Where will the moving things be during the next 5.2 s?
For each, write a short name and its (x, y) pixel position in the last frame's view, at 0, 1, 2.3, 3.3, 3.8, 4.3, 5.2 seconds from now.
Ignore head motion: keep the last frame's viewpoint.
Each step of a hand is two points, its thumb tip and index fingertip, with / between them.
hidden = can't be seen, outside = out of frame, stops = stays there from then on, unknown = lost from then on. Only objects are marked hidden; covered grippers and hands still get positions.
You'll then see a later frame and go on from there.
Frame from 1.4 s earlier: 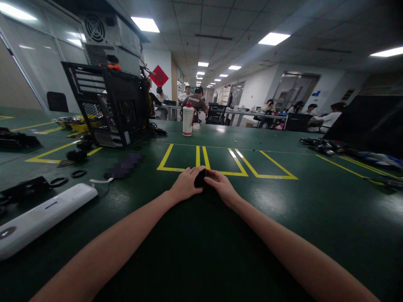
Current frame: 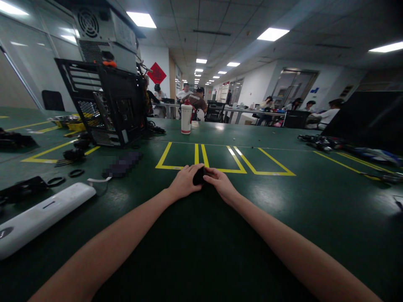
black computer mouse: (199, 176) (200, 176) (215, 173) (109, 274) (94, 274) (93, 276) outside
left hand: (202, 184)/(205, 165) (203, 184)/(205, 165) (220, 181)/(215, 163) (116, 289)/(126, 234) (101, 284)/(115, 237) (103, 285)/(113, 237) outside/(138, 256)
right hand: (205, 178)/(204, 168) (206, 178)/(206, 167) (223, 169)/(217, 167) (116, 281)/(115, 254) outside/(103, 256) outside/(101, 258) outside/(131, 291)

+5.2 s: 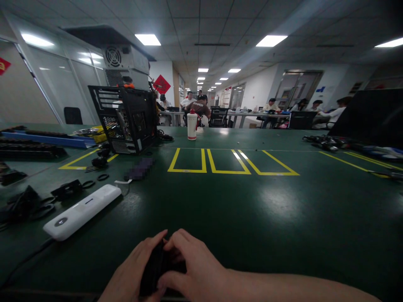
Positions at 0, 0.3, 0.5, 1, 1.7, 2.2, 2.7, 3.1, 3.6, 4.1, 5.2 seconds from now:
black computer mouse: (155, 268) (198, 195) (209, 174) (206, 175) stops
left hand: (154, 277)/(164, 236) (201, 205)/(202, 184) (211, 181)/(211, 166) (209, 184)/(210, 168) stops
right hand: (161, 292)/(162, 257) (201, 205)/(200, 189) (211, 179)/(210, 168) (210, 176)/(208, 169) stops

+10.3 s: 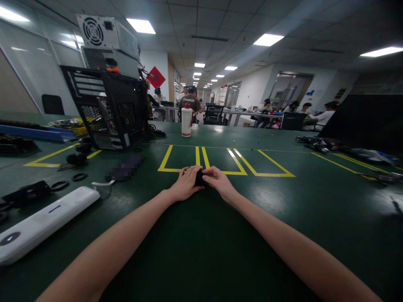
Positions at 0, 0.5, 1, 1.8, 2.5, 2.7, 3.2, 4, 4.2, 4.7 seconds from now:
black computer mouse: (200, 178) (199, 178) (200, 177) (200, 178) (200, 177) (199, 178) (200, 178) (200, 178) (200, 177) (205, 170)
small black mouse cover: hidden hidden hidden hidden hidden hidden hidden hidden (209, 179) (217, 176)
left hand: (203, 188)/(204, 169) (204, 188)/(204, 169) (203, 187)/(205, 169) (203, 187)/(204, 169) (202, 188)/(204, 168) (203, 187)/(204, 169) (202, 187)/(204, 169) (202, 187)/(204, 169) (202, 186)/(204, 168) (211, 175)/(205, 160)
right hand: (204, 177)/(204, 173) (205, 179)/(204, 173) (204, 178)/(205, 174) (204, 183)/(204, 173) (203, 176)/(204, 170) (203, 180)/(203, 172) (203, 182)/(204, 172) (203, 183)/(203, 172) (208, 184)/(207, 173) (214, 179)/(213, 174)

